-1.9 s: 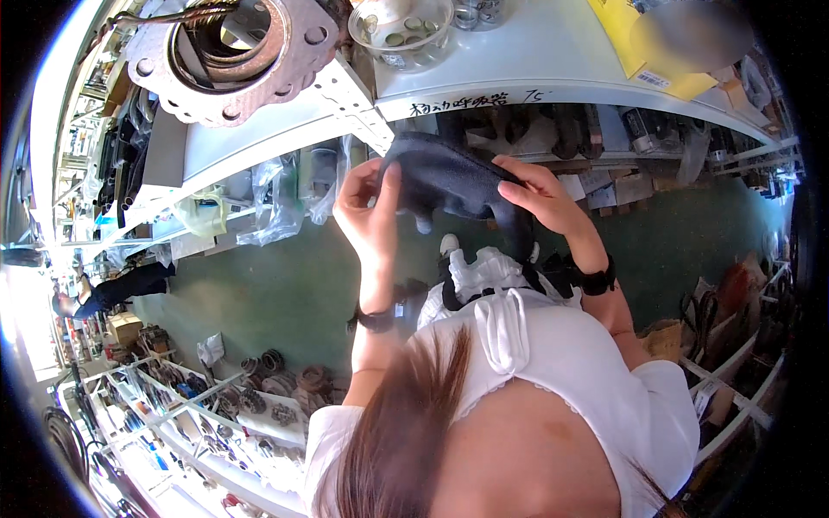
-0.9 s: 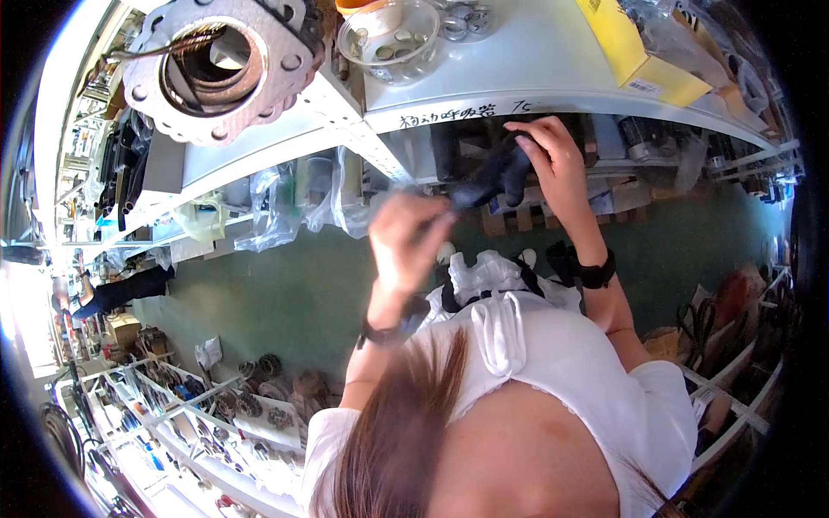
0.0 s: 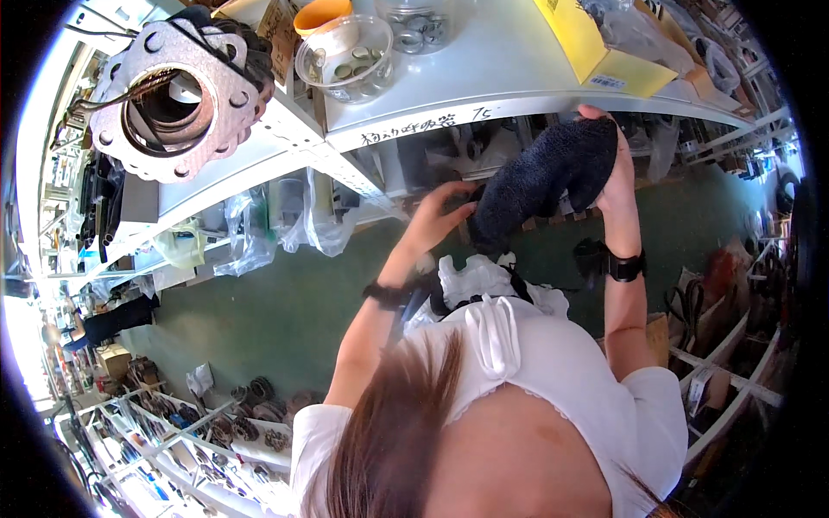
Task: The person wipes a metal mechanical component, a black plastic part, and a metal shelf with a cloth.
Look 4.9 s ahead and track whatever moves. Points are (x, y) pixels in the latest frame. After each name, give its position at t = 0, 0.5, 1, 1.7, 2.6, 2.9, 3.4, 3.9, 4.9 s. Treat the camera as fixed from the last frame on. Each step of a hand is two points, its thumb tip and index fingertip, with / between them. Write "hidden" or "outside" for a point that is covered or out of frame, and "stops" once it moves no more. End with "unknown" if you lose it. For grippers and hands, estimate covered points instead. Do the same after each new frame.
dark navy cloth: (544, 175) (595, 183) (587, 158) (607, 179) (583, 159) (580, 155) (529, 157) (477, 157) (511, 179)
left hand: (472, 216)/(469, 185) (514, 215)/(520, 186) (484, 208)/(480, 188) (539, 212)/(536, 170) (521, 195)/(529, 180) (511, 182)/(514, 170) (479, 144)/(492, 151) (445, 123)/(469, 120) (462, 185)/(447, 183)
right hand: (591, 129)/(576, 109) (662, 150)/(649, 129) (655, 137)/(644, 110) (677, 134)/(666, 105) (650, 121)/(625, 84) (645, 120)/(621, 91) (603, 122)/(591, 108) (522, 201)/(526, 187) (554, 157)/(566, 135)

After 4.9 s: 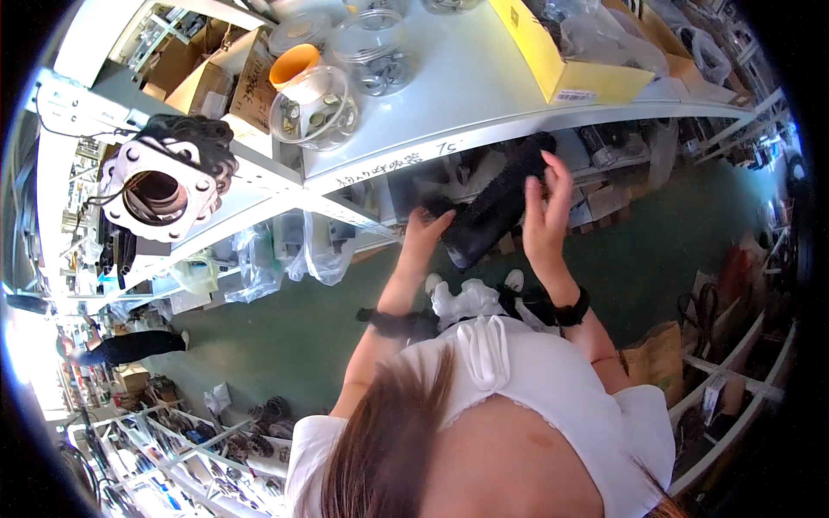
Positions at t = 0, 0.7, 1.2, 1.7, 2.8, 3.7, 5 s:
dark navy cloth: (495, 205) (359, 180) (382, 212) (384, 238) (390, 216) (410, 231) (421, 219)
left hand: (450, 213)/(438, 210) (381, 230)/(379, 214) (407, 251)/(410, 243) (392, 259)/(399, 250) (399, 248)/(402, 243) (424, 261)/(425, 259) (408, 243)/(386, 216)
right hand: (531, 181)/(544, 157) (353, 214)/(329, 193) (389, 236)/(371, 219) (381, 238)/(362, 222) (378, 236)/(360, 215) (405, 250)/(391, 235) (423, 229)/(423, 207)

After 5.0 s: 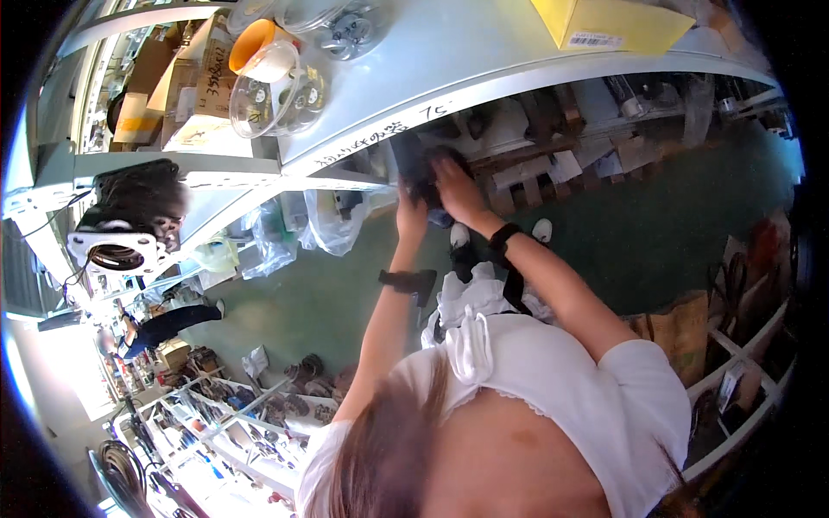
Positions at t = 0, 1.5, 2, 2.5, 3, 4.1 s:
dark navy cloth: (434, 175) (437, 187) (440, 174) (444, 172) (435, 175) (465, 186)
left hand: (421, 202)/(396, 175) (427, 208)/(407, 177) (429, 207)/(406, 176) (432, 202)/(418, 181) (424, 213)/(416, 199) (435, 225)/(428, 213)
right hand: (436, 186)/(435, 162) (415, 161)/(417, 142) (422, 192)/(423, 157) (410, 202)/(408, 196) (414, 201)/(407, 192) (509, 177)/(509, 154)

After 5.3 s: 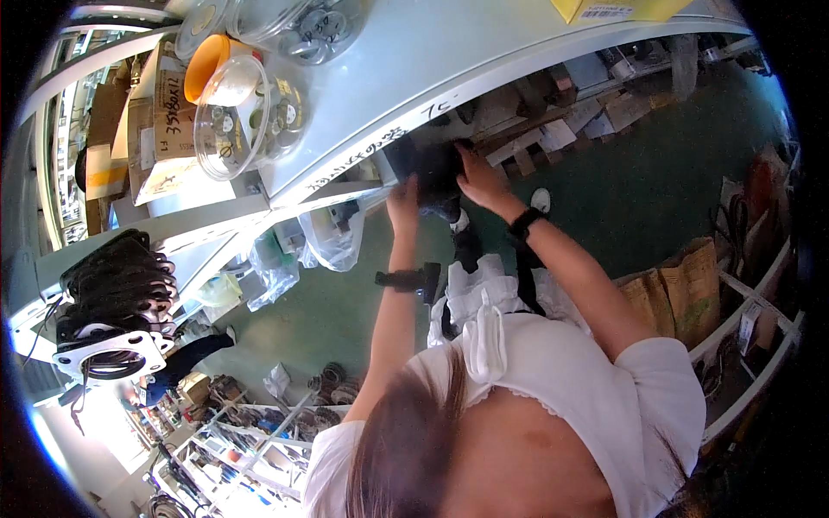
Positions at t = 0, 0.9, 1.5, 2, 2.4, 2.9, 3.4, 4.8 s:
dark navy cloth: (438, 175) (441, 177) (434, 195) (440, 183) (438, 181) (437, 176) (437, 173) (452, 214)
left hand: (415, 179)/(414, 197) (417, 178)/(414, 193) (403, 189)/(413, 206) (408, 172)/(418, 187) (409, 174)/(417, 191) (406, 174)/(415, 189) (403, 178)/(413, 190) (445, 233)/(438, 231)
right hand: (461, 175)/(459, 145) (467, 190)/(461, 155) (448, 200)/(437, 176) (471, 183)/(470, 152) (461, 191)/(464, 164) (457, 202)/(458, 177) (469, 199)/(465, 172) (427, 192)/(415, 150)

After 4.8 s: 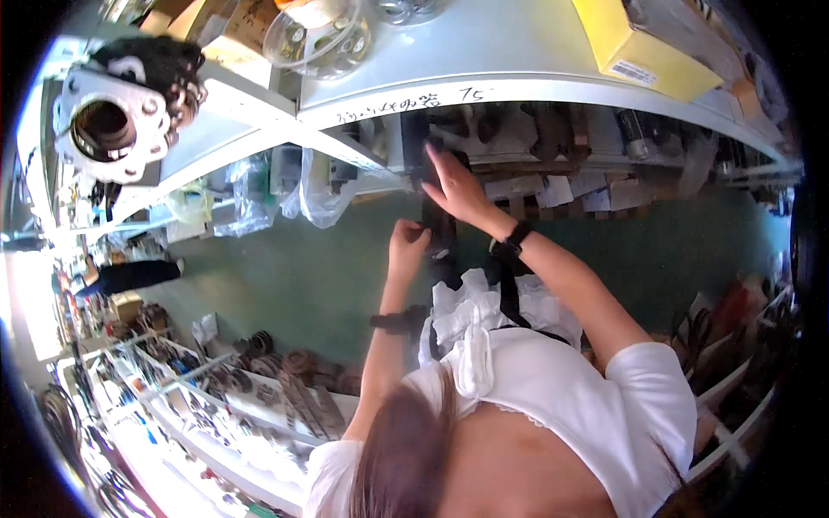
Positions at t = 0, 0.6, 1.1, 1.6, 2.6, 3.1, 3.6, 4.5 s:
dark navy cloth: (439, 218) (470, 203) (462, 161) (458, 161) (449, 182) (452, 202) (462, 202) (456, 172)
left hand: (425, 234)/(419, 231) (499, 216)/(491, 220) (468, 177)/(469, 183) (460, 182)/(461, 188) (446, 200)/(449, 208) (446, 226)/(448, 232) (457, 214)/(453, 220) (450, 222)/(449, 231)
right hand: (426, 187)/(431, 145) (428, 176)/(421, 140) (420, 117)/(425, 88) (408, 127)/(404, 105) (405, 133)/(400, 117) (421, 144)/(429, 117) (428, 141)/(434, 127) (408, 165)/(395, 147)

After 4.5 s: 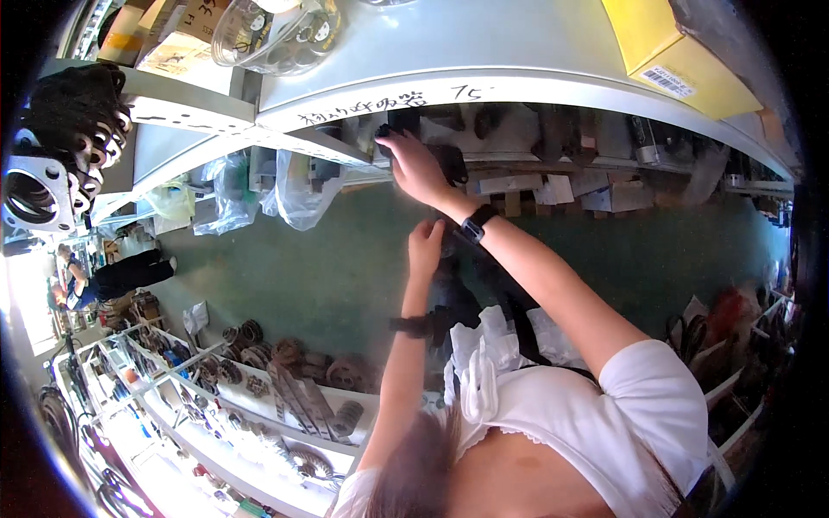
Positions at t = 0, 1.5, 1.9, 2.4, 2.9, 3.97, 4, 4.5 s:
dark navy cloth: (447, 168) (472, 193) (473, 207) (467, 183) (475, 193) (502, 180) (505, 178) (527, 158)
left hand: (440, 221)/(438, 230) (465, 204)/(464, 215) (470, 220)/(468, 229) (464, 195)/(463, 201) (474, 215)/(473, 222) (466, 252)/(460, 245) (467, 249)/(461, 242) (475, 227)/(464, 210)
right hand: (395, 160)/(380, 141) (457, 142)/(453, 123) (458, 148)/(452, 131) (438, 136)/(427, 129) (452, 141)/(442, 132) (567, 175)/(527, 135) (572, 173)/(530, 131) (603, 191)/(572, 120)

